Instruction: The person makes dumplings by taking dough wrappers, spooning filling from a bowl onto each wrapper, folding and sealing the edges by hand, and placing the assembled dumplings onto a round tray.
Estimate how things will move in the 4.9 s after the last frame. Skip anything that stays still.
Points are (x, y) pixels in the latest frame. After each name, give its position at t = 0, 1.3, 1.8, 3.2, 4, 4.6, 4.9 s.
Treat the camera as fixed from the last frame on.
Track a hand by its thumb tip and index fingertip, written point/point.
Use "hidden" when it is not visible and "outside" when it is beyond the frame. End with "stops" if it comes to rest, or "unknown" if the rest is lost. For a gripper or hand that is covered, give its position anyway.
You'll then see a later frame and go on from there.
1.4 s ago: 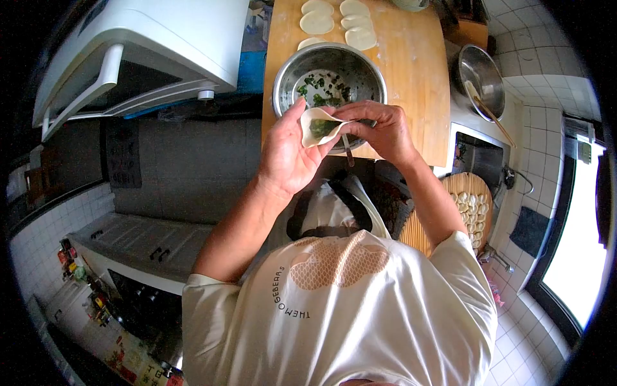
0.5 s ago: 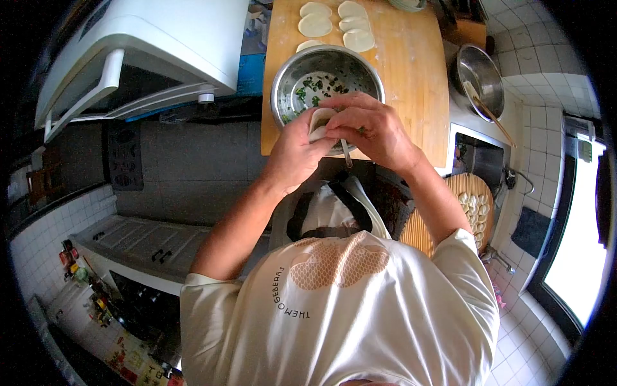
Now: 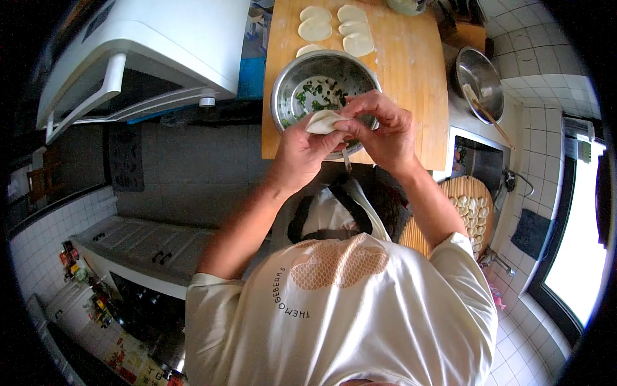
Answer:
dumpling with green filling: (325, 122) (334, 114) (330, 114) (349, 151) (382, 136) (398, 156) (441, 185)
left hand: (343, 133)/(345, 122) (327, 113)/(338, 101) (321, 106)/(342, 102) (346, 121)/(351, 142) (351, 88)/(389, 98) (392, 106)/(409, 119) (424, 138)/(417, 136)
right hand: (341, 126)/(346, 115) (343, 157)/(317, 84) (337, 105)/(320, 83) (355, 129)/(318, 111) (366, 151)/(390, 102) (398, 170)/(398, 163) (449, 187)/(443, 179)

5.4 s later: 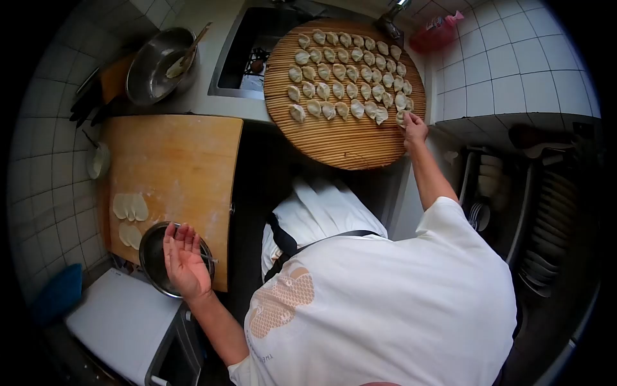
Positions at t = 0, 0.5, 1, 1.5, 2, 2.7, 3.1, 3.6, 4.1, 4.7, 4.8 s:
round dough wrapper: (141, 207) (141, 207) (141, 207) (137, 208) (116, 245) (188, 302) (192, 297) stops
metal spoon: (204, 257) (204, 257) (204, 257) (204, 257) (204, 257) (189, 253) (196, 268) (170, 251) (175, 245) (190, 241) (189, 240)
left hand: (168, 242)/(171, 224) (174, 238)/(174, 225) (173, 279)/(172, 267) (187, 308)/(183, 298) (156, 296)/(156, 277) (179, 317)/(174, 302) (184, 311)/(178, 298) stops
right hand: (404, 112)/(404, 111) (398, 112)/(401, 112) (143, 205)/(131, 199) (126, 216)/(126, 216) (100, 250)/(102, 249) (196, 256)/(196, 259) (195, 260)/(193, 274) (172, 253)/(169, 254) (178, 247)/(176, 248) (178, 241)/(182, 240) (178, 241)/(184, 241)

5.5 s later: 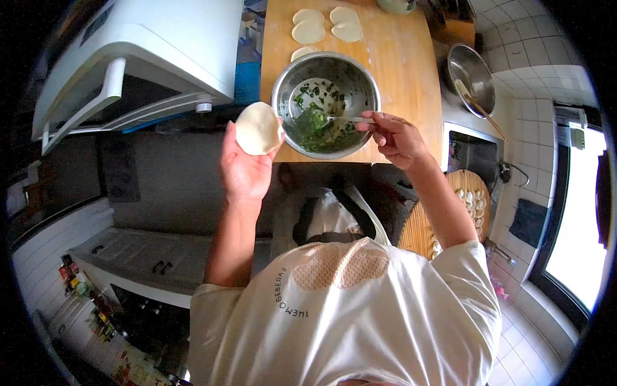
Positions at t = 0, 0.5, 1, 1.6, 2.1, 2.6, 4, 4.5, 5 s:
round dough wrapper: (257, 129) (307, 111) (307, 111) (307, 108) (309, 109) (311, 110) (316, 117) (319, 118) (324, 119)
metal spoon: (339, 119) (339, 123) (337, 126) (341, 121) (347, 123) (347, 116) (356, 135) stops
left hand: (230, 125)/(258, 109) (274, 97)/(308, 89) (275, 99)/(307, 91) (276, 94)/(305, 86) (281, 94)/(307, 86) (282, 95)/(309, 88) (282, 98)/(314, 92) (299, 102)/(321, 99) (313, 109)/(328, 101)
right hand: (380, 113)/(364, 115) (373, 148)/(361, 137) (367, 162)/(361, 146) (372, 158)/(366, 147) (375, 161)/(370, 149) (373, 155)/(367, 142) (343, 124)/(341, 114) (340, 119)/(344, 103) (343, 122)/(342, 101)

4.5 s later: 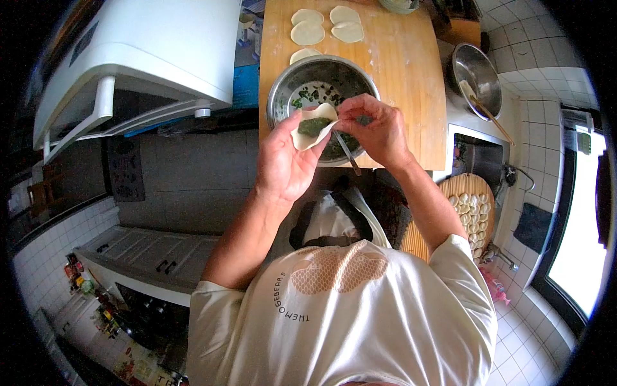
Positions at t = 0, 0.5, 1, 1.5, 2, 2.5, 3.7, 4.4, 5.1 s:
round dough wrapper: (313, 126) (317, 129) (317, 128) (316, 129) (325, 125) (318, 126) (328, 119) (331, 110) (340, 124)
left hand: (291, 111)/(315, 107) (305, 119)/(321, 109) (330, 137)/(329, 114) (332, 136)/(330, 118) (335, 138)/(333, 115) (333, 137)/(335, 121) (328, 114)/(340, 96) (316, 86)/(338, 93) (335, 88)/(342, 97)
right hand: (336, 127)/(340, 110) (338, 130)/(336, 109) (340, 127)/(340, 113) (337, 129)/(334, 118) (322, 140)/(313, 109) (313, 135)/(304, 124) (339, 111)/(319, 89) (335, 92)/(304, 70) (338, 93)/(300, 69)

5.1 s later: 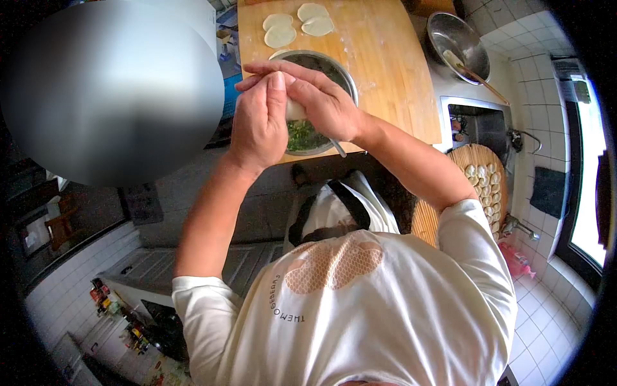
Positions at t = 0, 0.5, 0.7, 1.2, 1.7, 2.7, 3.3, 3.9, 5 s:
round dough wrapper: (294, 106) (306, 127) (308, 144) (290, 114) (291, 138) hidden (312, 129) (332, 127) (460, 248)
left hand: (277, 75)/(294, 82) (288, 94)/(307, 107) (293, 108)/(307, 121) (232, 101)/(293, 78) (244, 109)/(296, 93) (263, 112)/(318, 106) (262, 109)/(314, 105) (292, 103)/(334, 108) (436, 171)/(439, 177)
right hand: (282, 78)/(250, 67) (304, 100)/(262, 83) (300, 118)/(267, 89) (291, 135)/(294, 85) (300, 151)/(292, 136) (311, 147)/(305, 138) (325, 149)/(327, 104) (349, 131)/(349, 122) (467, 251)/(465, 246)

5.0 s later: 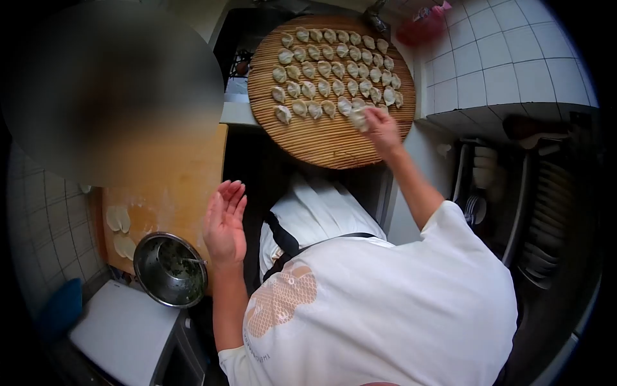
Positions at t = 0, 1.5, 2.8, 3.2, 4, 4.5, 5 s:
round dough wrapper: (124, 220) (122, 223) (137, 216) (134, 219) (114, 202) (120, 182) (135, 169)
round dough wrapper: (114, 218) (114, 218) (129, 218) (126, 219) (102, 217) (106, 202) (132, 183)
left hand: (213, 197)/(227, 182) (202, 311)/(201, 301) (128, 241)/(126, 240) (126, 220)/(121, 220) (98, 218)/(100, 211) (102, 206)/(104, 198) (126, 192)/(118, 189)
right hand: (367, 111)/(362, 109) (125, 228)/(116, 225) (130, 210)/(128, 204) (122, 214)/(122, 209) (113, 199)/(116, 200) (120, 178)/(118, 177) (129, 165)/(125, 160)

